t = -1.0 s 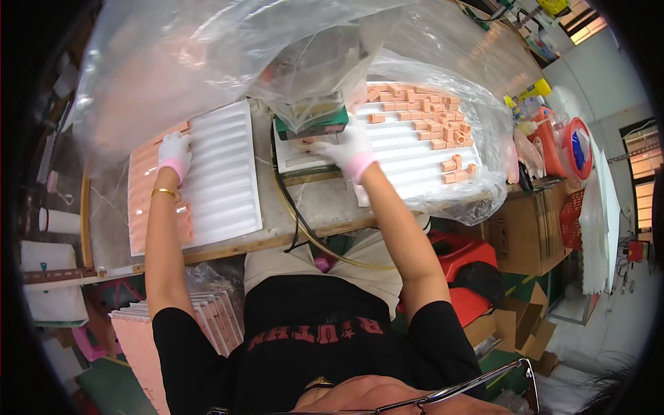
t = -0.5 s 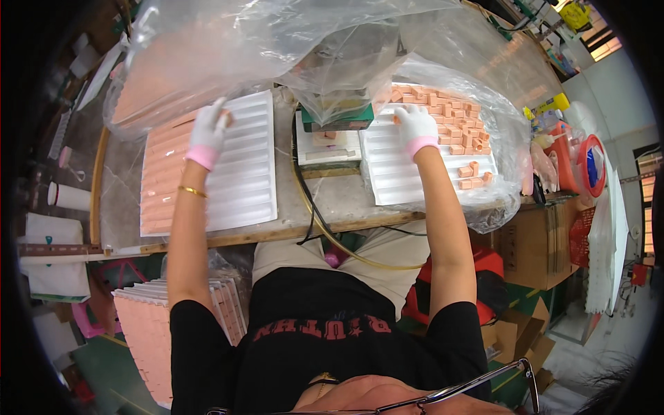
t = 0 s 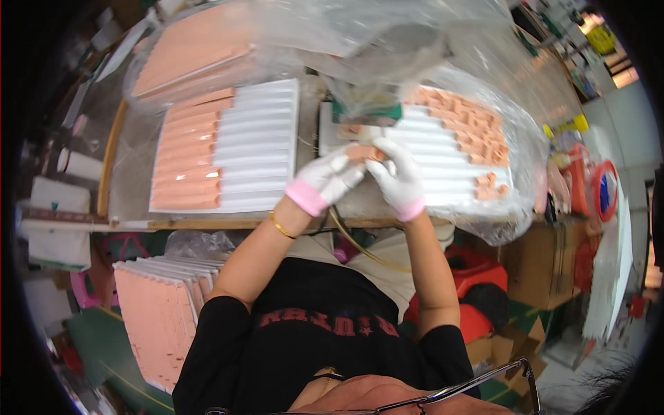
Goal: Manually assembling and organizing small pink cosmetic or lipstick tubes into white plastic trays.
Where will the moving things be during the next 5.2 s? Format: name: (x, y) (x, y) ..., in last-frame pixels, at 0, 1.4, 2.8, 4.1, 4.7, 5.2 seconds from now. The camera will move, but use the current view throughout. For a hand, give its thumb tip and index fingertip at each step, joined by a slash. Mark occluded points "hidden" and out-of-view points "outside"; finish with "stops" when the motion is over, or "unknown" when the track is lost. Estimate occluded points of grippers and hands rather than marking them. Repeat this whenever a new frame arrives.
pink lipstick tube: (350, 130) (350, 130) (367, 131) (360, 177) (353, 164) (356, 163)
pink lipstick tube: (359, 154) (351, 130) (337, 130) (291, 220) (179, 400) (192, 410)
pink lipstick tube: hidden (250, 92) (337, 116) (283, 216) (172, 379) (176, 384)
small pink tube insert: (482, 182) (486, 188) (336, 112) hidden hidden hidden
left hand: (349, 159)/(366, 148) (255, 90)/(253, 80) (342, 133)/(334, 107) (296, 226)/(284, 199) (183, 383)/(170, 379) (195, 377)/(183, 377)
right hand: (372, 165)/(378, 143) (492, 177)/(497, 170) (360, 142)/(369, 124) (355, 191)/(350, 174) (348, 178)/(346, 159) (350, 178)/(348, 159)

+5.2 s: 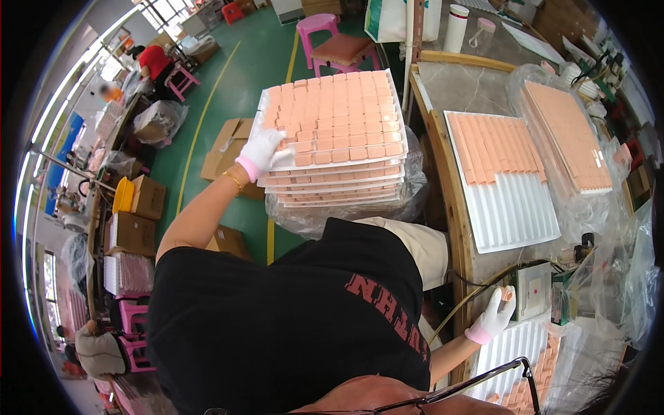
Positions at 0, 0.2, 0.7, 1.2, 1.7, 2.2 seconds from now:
pink lipstick tube: (507, 295) (506, 295) (458, 267) (278, 143) (275, 157) hidden
left hand: (283, 148)/(282, 134) (289, 149)/(287, 132) (411, 230)/(420, 218) (296, 155)/(290, 148) (280, 159)/(277, 147) (296, 147)/(295, 130)
right hand: (498, 293)/(510, 288) (499, 292)/(510, 288) (450, 272)/(466, 255) (424, 219)/(443, 190) (443, 221)/(462, 202) (443, 233)/(463, 214)

